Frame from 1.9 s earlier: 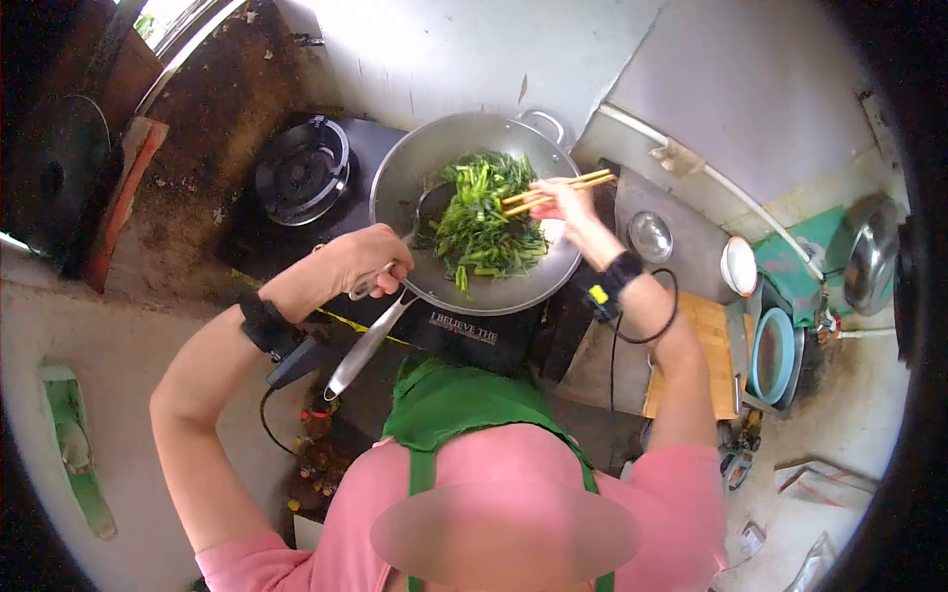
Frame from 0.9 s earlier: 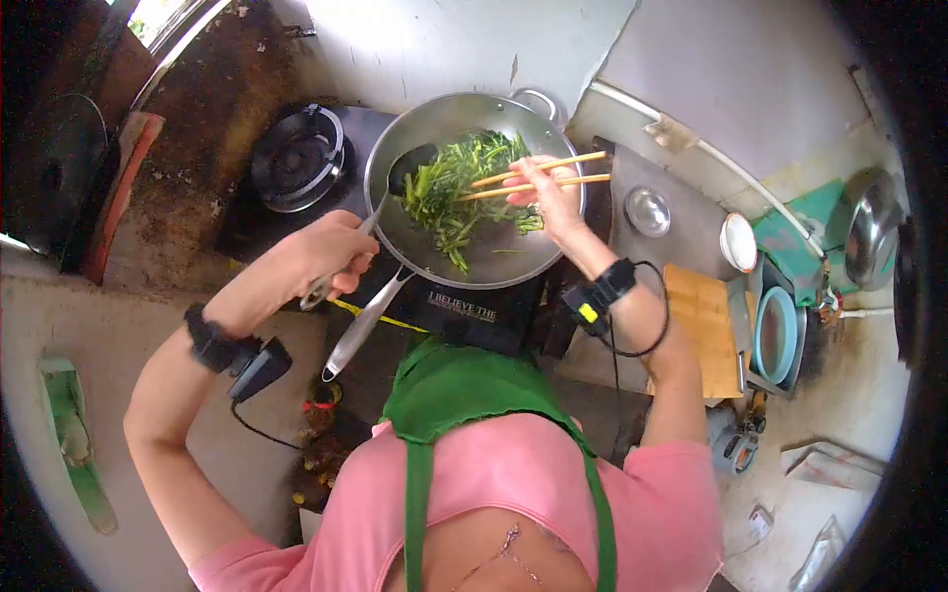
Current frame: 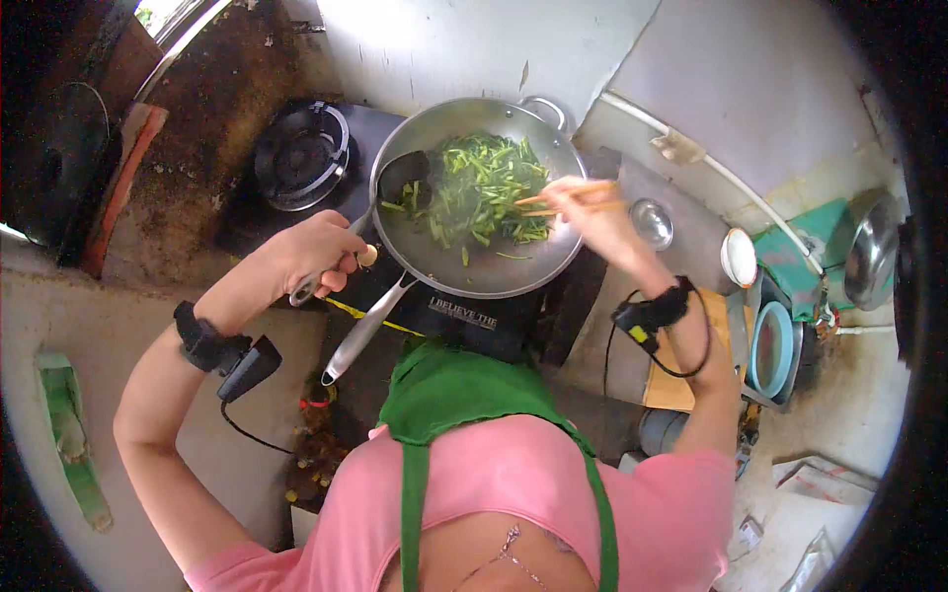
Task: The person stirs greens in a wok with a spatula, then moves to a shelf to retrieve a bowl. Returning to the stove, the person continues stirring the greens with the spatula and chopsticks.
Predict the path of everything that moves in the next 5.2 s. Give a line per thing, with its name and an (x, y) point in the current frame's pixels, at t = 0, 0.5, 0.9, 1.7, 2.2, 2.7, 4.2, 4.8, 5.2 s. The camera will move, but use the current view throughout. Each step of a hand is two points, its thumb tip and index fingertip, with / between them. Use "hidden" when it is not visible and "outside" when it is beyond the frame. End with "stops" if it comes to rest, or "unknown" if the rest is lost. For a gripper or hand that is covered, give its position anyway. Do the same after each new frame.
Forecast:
metal spatula: (364, 222) (383, 222) (356, 212) (361, 208) (349, 210) (365, 216) (382, 233) (372, 227) (391, 237)
pair of wooden chopsticks: (570, 201) (546, 157) (572, 140) (575, 130) (519, 124) (561, 201) (544, 176) (506, 218) (524, 264)
chopped leafy greens: (477, 192) (468, 198) (468, 195) (472, 212) (476, 218) (474, 204) (474, 196) (474, 199) (481, 198)
left hand: (364, 247)/(357, 251) (387, 247)/(378, 256) (360, 240)/(350, 248) (371, 231)/(366, 241) (351, 242)/(346, 248) (366, 248)/(359, 253) (382, 264)/(370, 270) (377, 258)/(366, 266) (369, 282)/(362, 268)
right hand: (551, 192)/(547, 194) (531, 143)/(522, 152) (565, 120)/(556, 125) (559, 118)/(552, 127) (490, 145)/(493, 150) (534, 205)/(530, 206) (530, 163)/(525, 168) (496, 221)/(492, 218) (514, 253)/(509, 246)

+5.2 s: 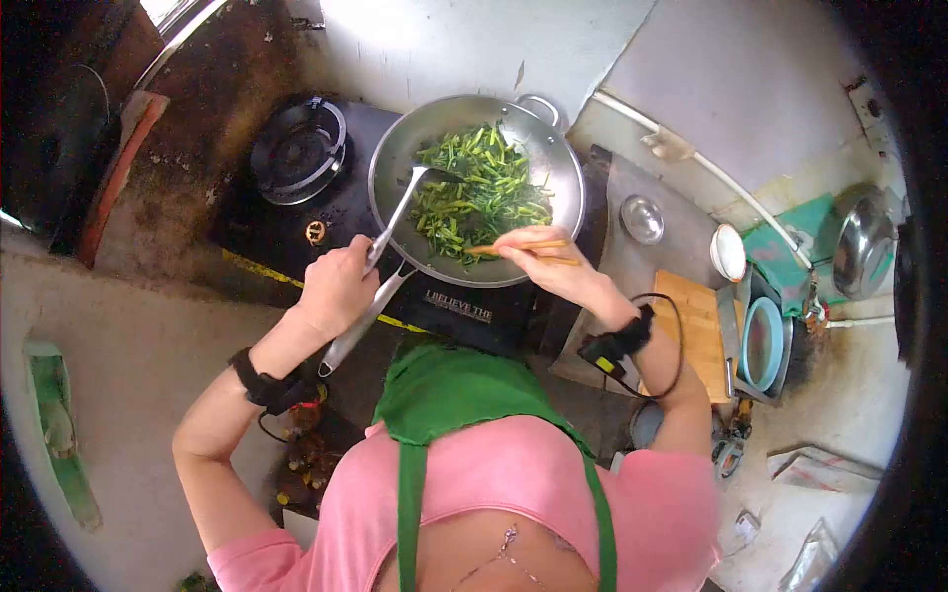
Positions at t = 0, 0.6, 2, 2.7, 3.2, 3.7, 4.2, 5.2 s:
pair of wooden chopsticks: (523, 252) (593, 217) (605, 204) (590, 280) (639, 337) (635, 315) (704, 300) (773, 379)
left hand: (368, 270)/(361, 256) (374, 273)/(366, 266) (328, 382)/(330, 385) (335, 384)/(337, 385) (341, 385)/(340, 390) (349, 381)/(349, 385) (350, 400)/(348, 404) (385, 392)/(382, 395)
right hand: (513, 241)/(508, 235) (599, 202)/(591, 204) (631, 193)/(620, 190) (668, 257)/(648, 258) (678, 313)/(667, 321) (690, 306)/(675, 307) (720, 321)/(702, 309) (784, 404)/(771, 397)

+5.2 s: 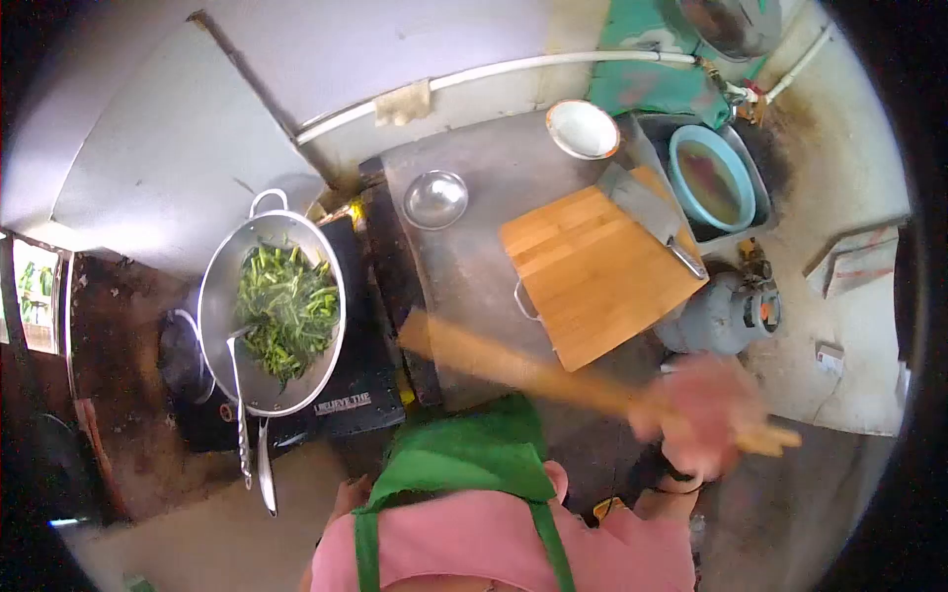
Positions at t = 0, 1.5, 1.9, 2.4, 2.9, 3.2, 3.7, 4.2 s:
metal spatula: (240, 400) (244, 379) (223, 296) (286, 263) (251, 276) (234, 347) (239, 319) (269, 420)
pair of wooden chopsticks: (592, 389) (545, 273) stops
chopped leafy greens: (286, 308) (279, 294) (285, 309) (303, 292) (292, 313) (274, 331) (300, 330) (274, 345)
left hand: (369, 483)/(370, 485) (212, 458)/(221, 448) (273, 475)/(279, 482) (282, 478)/(282, 488) (281, 476)/(281, 487) (282, 474)/(282, 487) stops
right hand: (683, 384)/(655, 377) (219, 428)/(209, 424) (146, 335)/(174, 334) (223, 275)/(238, 282) (212, 330)/(218, 322) (217, 404)/(219, 400) (210, 355)/(206, 351) (233, 472)/(239, 469)

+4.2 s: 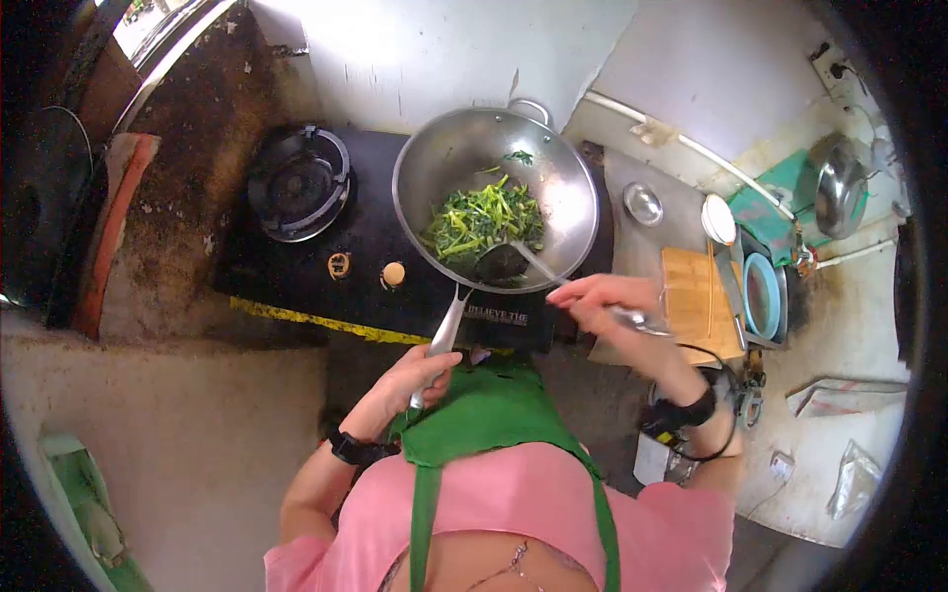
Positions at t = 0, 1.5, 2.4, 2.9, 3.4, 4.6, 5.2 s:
metal spatula: (560, 281) (596, 269) (551, 265) (542, 145) (502, 166) (511, 210) (555, 231)
chopped leafy greens: (481, 225) (498, 225) (500, 199) (487, 201) (475, 207) (493, 206) (499, 195)
right hand: (573, 309)/(573, 309) (629, 291)/(628, 303) (564, 304)/(571, 305) (530, 141)/(530, 148) (533, 170)/(522, 183) (530, 226)/(519, 226) (578, 244)/(575, 260)

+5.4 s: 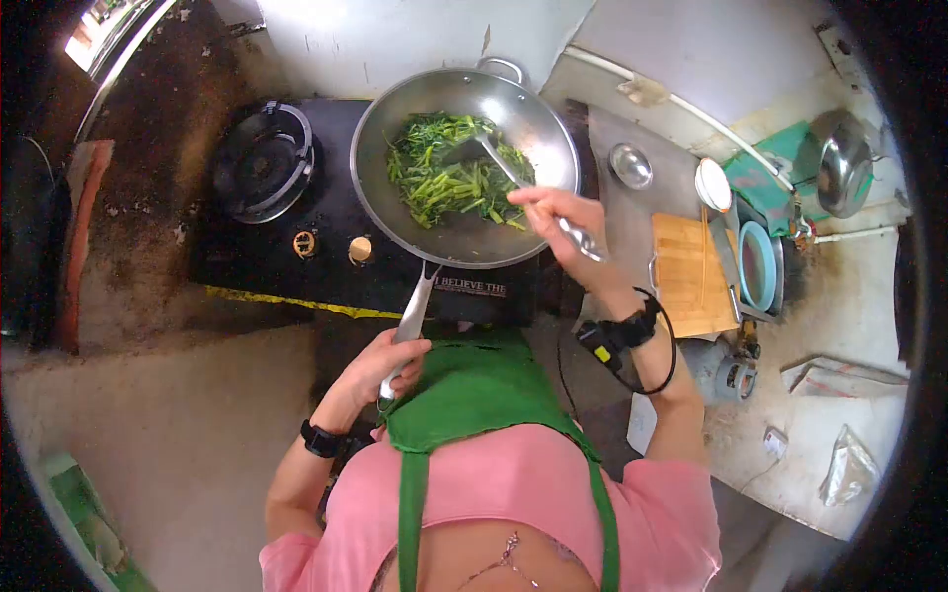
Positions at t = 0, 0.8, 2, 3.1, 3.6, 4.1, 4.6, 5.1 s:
metal spatula: (518, 182) (592, 208) (499, 247) (554, 153) (527, 216) (478, 224) (482, 160) (496, 150)
chopped leafy greens: (453, 173) (515, 185) (479, 203) (447, 193) (448, 178) (454, 162) (454, 169) (443, 181)
left hand: (429, 343)/(413, 356) (425, 343)/(418, 344) (704, 591)/outside outside (472, 431)/(492, 416) (426, 328)/(418, 348) stops
right hand: (544, 212)/(541, 219) (598, 209)/(587, 212) (546, 212)/(538, 194) (551, 165)/(548, 158) (549, 255)/(551, 255) (496, 270)/(505, 269) (497, 181)/(486, 177) (502, 174)/(507, 184)

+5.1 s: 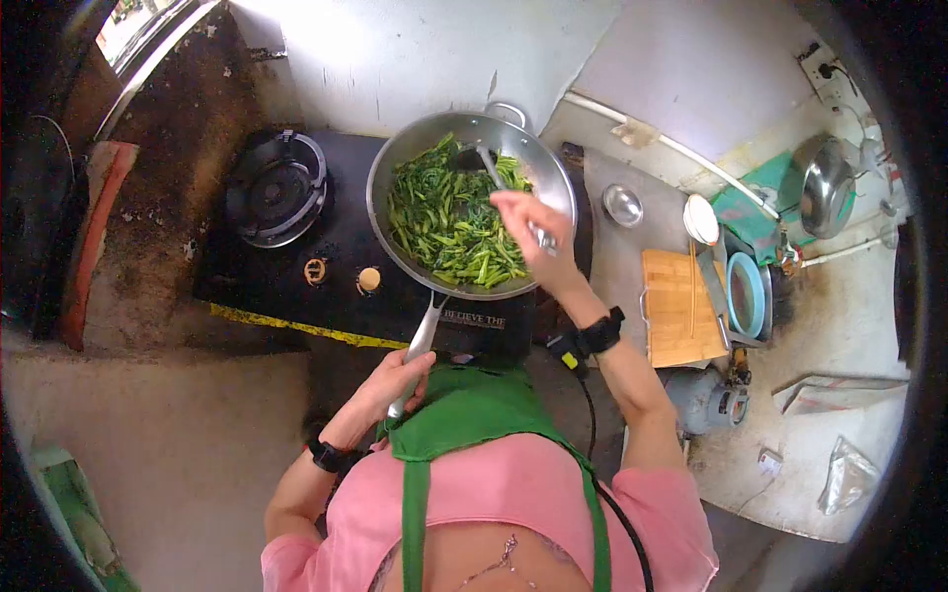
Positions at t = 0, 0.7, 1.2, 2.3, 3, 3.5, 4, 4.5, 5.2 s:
metal spatula: (504, 191) (531, 222) (569, 270) (534, 200) (517, 223) (577, 261) (479, 236) (502, 225) (476, 207)
chopped leafy greens: (456, 218) (455, 209) (462, 208) (450, 201) (453, 203) (456, 206) (459, 199) (461, 198) (468, 204)
right hand: (507, 213)/(512, 222) (545, 240)/(544, 246) (586, 310)/(594, 315) (540, 222)/(538, 230) (522, 250)/(528, 257) (614, 277)/(603, 289) (498, 259)/(494, 266) (531, 241)/(522, 247) (518, 217)/(504, 220)

